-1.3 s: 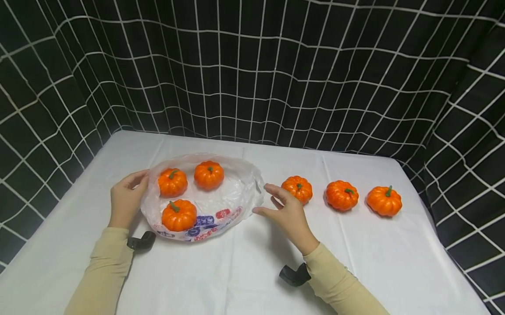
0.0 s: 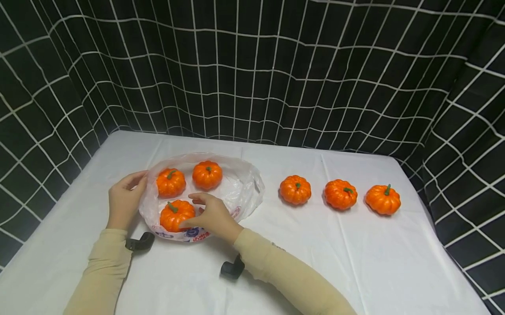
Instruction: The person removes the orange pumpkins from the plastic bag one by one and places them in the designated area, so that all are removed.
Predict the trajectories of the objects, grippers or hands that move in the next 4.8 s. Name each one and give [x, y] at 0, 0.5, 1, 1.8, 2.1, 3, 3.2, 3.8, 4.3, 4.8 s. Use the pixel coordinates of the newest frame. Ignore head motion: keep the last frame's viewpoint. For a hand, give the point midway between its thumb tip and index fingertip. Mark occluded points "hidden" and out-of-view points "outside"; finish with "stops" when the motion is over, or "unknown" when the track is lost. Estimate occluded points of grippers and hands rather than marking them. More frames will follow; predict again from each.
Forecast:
small orange pumpkin: [178, 216] [177, 216] [181, 213] [216, 208] [233, 209] [274, 221] [282, 226] [295, 232] stops
right hand: [201, 205] [198, 207] [202, 203] [236, 198] [252, 201] [289, 213] [296, 216] [307, 223] stops

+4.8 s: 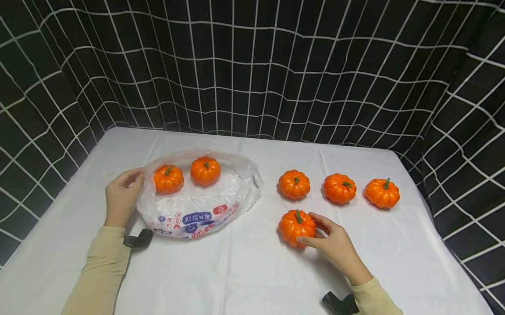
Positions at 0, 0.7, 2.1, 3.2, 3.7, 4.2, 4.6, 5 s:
small orange pumpkin: [205, 171] [205, 171] [205, 171] [205, 171] [205, 171] [209, 175] [217, 179] [226, 182]
right hand: [309, 218] [312, 217] [235, 183] [225, 167] [224, 167] [228, 172] [235, 175] [246, 179]

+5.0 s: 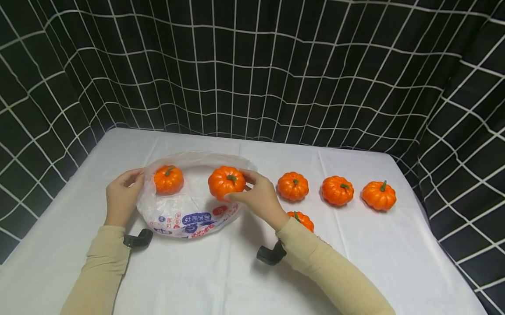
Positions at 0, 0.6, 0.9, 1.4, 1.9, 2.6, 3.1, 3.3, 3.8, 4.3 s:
small orange pumpkin: [226, 183] [247, 183] [259, 180] [285, 181] [321, 193] [344, 222] [347, 231] stops
right hand: [245, 180] [265, 180] [276, 178] [300, 178] [333, 189] [353, 215] [356, 225] [357, 226] unknown

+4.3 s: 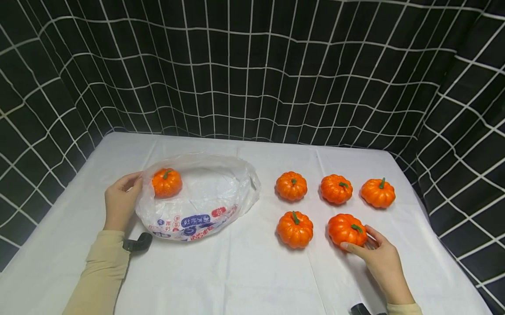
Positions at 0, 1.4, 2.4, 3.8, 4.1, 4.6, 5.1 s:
right hand: [357, 226] [314, 193] [252, 185] [196, 175] [191, 175] stops

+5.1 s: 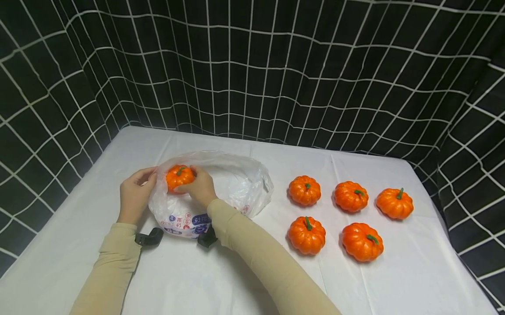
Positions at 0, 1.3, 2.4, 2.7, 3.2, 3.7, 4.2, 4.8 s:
small orange pumpkin: [180, 179] [199, 180] [244, 181] [259, 183] [288, 186] [319, 189] [351, 195] [392, 212]
right hand: [201, 174] [220, 177] [262, 177] [276, 179] [303, 183] [334, 185] [364, 191] [402, 209]

